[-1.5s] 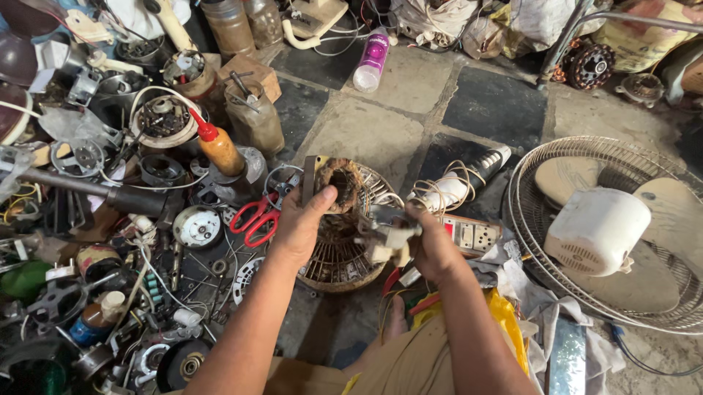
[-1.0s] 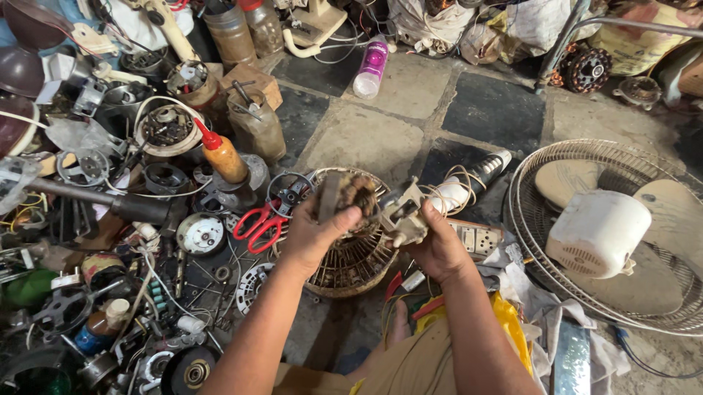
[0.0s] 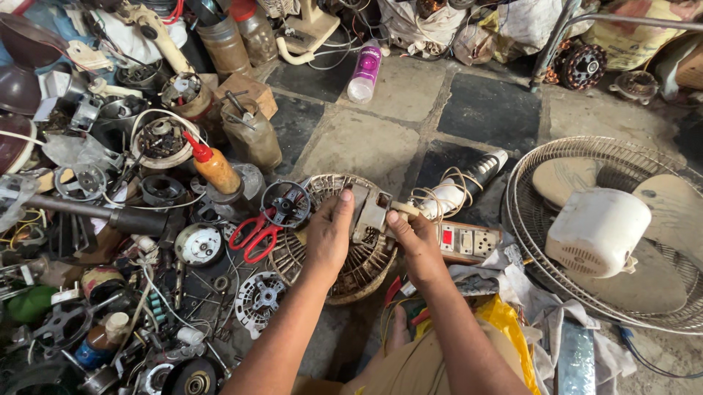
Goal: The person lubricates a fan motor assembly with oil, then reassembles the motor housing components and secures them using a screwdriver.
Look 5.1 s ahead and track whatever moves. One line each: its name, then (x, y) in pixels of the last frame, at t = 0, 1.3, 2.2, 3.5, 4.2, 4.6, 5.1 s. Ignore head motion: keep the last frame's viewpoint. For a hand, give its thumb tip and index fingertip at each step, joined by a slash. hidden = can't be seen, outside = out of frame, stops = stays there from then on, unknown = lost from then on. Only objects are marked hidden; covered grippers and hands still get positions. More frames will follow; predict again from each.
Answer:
rusty motor stator with windings: (360, 213) (378, 227) (335, 217) (329, 218) (316, 227) (314, 229) (310, 248)
rear motor housing with beige gearbox: (387, 216) (383, 246) (344, 237) (329, 220) (316, 229) stops
brass-colored rotor with shaft: hidden (267, 372) hidden (296, 348) (331, 290) (323, 290) (323, 290)
left hand: (345, 196)/(360, 210) (358, 227)/(378, 212) (336, 250)/(318, 197) (339, 248)/(310, 195) (331, 254)/(289, 208) (331, 253)/(291, 209) (334, 259)/(299, 208)
right hand: (394, 215)/(385, 207) (397, 217)/(381, 203) (355, 231)/(356, 235) (313, 365)/(307, 329) (347, 307)/(333, 266) (330, 246)/(328, 218) (196, 189)/(219, 153)

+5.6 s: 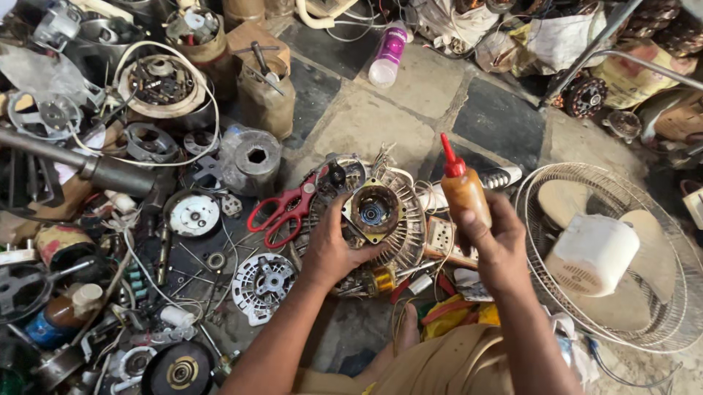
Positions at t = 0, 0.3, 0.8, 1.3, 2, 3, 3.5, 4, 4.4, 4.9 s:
oil bottle with red nozzle: (465, 194) (456, 202) (436, 197) (439, 197) (432, 202) (444, 203) (444, 201) (444, 196) (458, 212) (431, 281)
right hand: (461, 216)/(467, 198) (463, 211)/(465, 195) (438, 196)/(451, 185) (436, 196)/(450, 186) (429, 204)/(442, 191) (439, 207)/(458, 195) (442, 205)/(458, 190) (438, 201)/(451, 191) (496, 210)/(464, 223) (453, 273)/(441, 276)

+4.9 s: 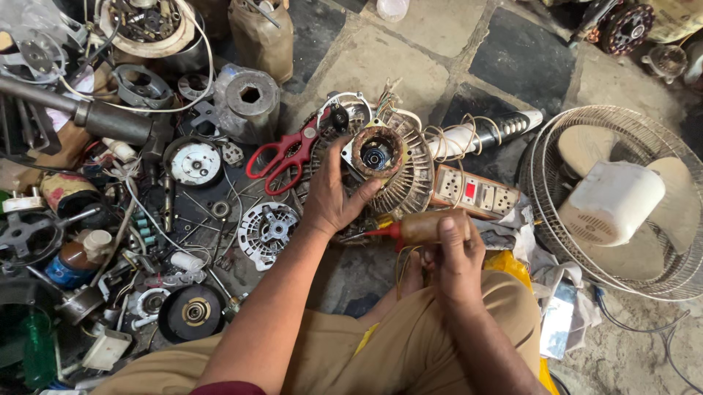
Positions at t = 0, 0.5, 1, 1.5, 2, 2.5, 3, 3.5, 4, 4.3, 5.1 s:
oil bottle with red nozzle: (428, 228) (419, 227) (476, 196) (429, 153) (432, 170) (426, 172) stops
brass-colored rotor with shaft: (381, 228) (381, 228) (381, 228) (381, 228) (381, 228) (381, 228) (380, 229) (377, 226) (383, 225) (383, 225) (381, 146)
left hand: (380, 182)/(346, 135) (380, 182)/(344, 133) (381, 182)/(348, 133) (378, 183)/(347, 135) (378, 183)/(346, 135) (376, 182)/(343, 133) (379, 183)/(345, 135) (379, 182)/(345, 132) (378, 186)/(346, 135) (390, 200)/(340, 129) (390, 192)/(344, 132)
right hand: (454, 221)/(441, 224) (432, 223)/(429, 216) (513, 209)/(475, 190) (414, 172)/(434, 146) (416, 186)/(433, 165) (443, 205)/(459, 182) (389, 248)/(391, 220) (390, 254)/(358, 232) (402, 243)/(392, 203) (427, 223)/(425, 202) (456, 112)/(464, 100)

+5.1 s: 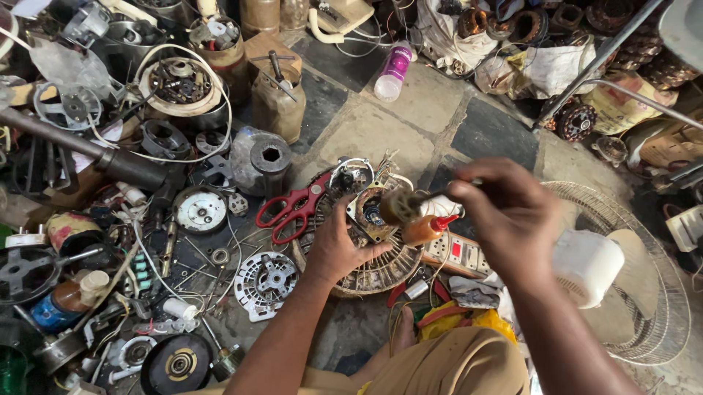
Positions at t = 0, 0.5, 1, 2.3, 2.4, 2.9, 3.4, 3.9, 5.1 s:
brass-colored rotor with shaft: (400, 207) (386, 201) (381, 203) (381, 208) (382, 208) (378, 212) (373, 214) (377, 212) (377, 206)
right hand: (455, 185)/(461, 176) (407, 178)/(411, 167) (404, 181)/(405, 171) (386, 190)/(387, 175) (386, 191)/(387, 177) (375, 194)/(394, 193) (377, 202)/(403, 199) (374, 200)/(390, 187) (463, 240)/(485, 217)

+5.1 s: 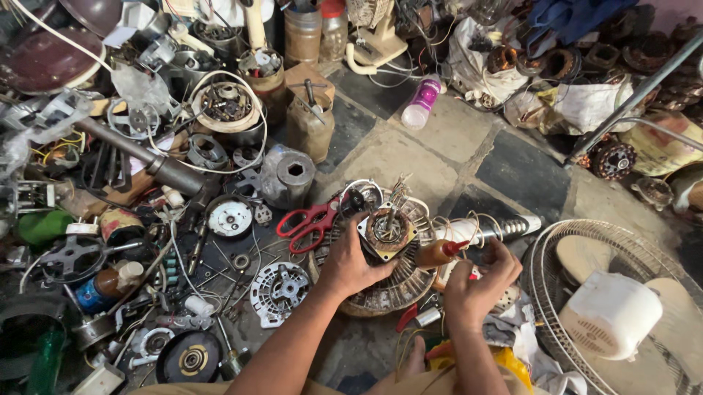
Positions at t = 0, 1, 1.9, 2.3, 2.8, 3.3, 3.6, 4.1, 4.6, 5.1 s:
oil bottle with red nozzle: (437, 253) (437, 253) (437, 253) (437, 253) (480, 251) (459, 232) (438, 216) (441, 217) (405, 254) (399, 258)
silver motor end cover: (359, 201) (363, 194) (325, 194) (305, 217) (335, 260) (336, 257) (338, 259) (349, 256) (358, 266) (356, 267)
left hand: (397, 262)/(365, 209) (350, 185)/(340, 190) (340, 217)/(313, 195) (307, 222)/(290, 205) (280, 245)/(329, 241) (306, 239)/(341, 247) (304, 240)/(338, 246) (314, 237)/(349, 251) (322, 244)/(361, 257) (320, 245)/(361, 258)
right hand: (471, 264)/(493, 242) (389, 249)/(431, 214) (382, 259)/(425, 217) (413, 281)/(445, 259) (460, 255)/(478, 244) (460, 248)/(466, 216) (447, 229)/(440, 201) (447, 229)/(443, 199) (422, 260)/(405, 230) (417, 263)/(399, 235)

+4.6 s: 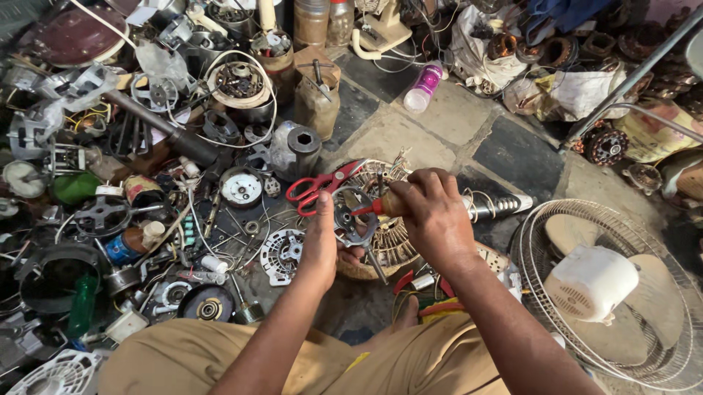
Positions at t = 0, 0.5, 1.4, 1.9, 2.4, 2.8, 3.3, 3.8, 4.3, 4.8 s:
oil bottle with red nozzle: (393, 204) (386, 207) (437, 207) (433, 204) (431, 204) (434, 204) (433, 205) (431, 213) (456, 198) hidden
silver motor end cover: (351, 217) (350, 217) (394, 165) (403, 174) (409, 174) (401, 166) (398, 174) (398, 174) (386, 175) (376, 174)
left hand: (320, 197)/(356, 214) (319, 197)/(355, 215) (415, 187)/(372, 145) (417, 193)/(380, 150) (401, 202)/(407, 147) (399, 192)/(391, 137) (383, 201)/(400, 151) (419, 200)/(386, 147) (381, 162)/(362, 151) (395, 224)/(353, 178)
right hand: (409, 212)/(393, 181) (404, 214)/(388, 185) (420, 216)/(444, 204) (414, 211)/(437, 202) (413, 212)/(436, 201) (415, 210)/(437, 202) (416, 211)/(438, 202) (414, 227)/(447, 205) (378, 211)/(422, 156) (367, 203)/(384, 152)

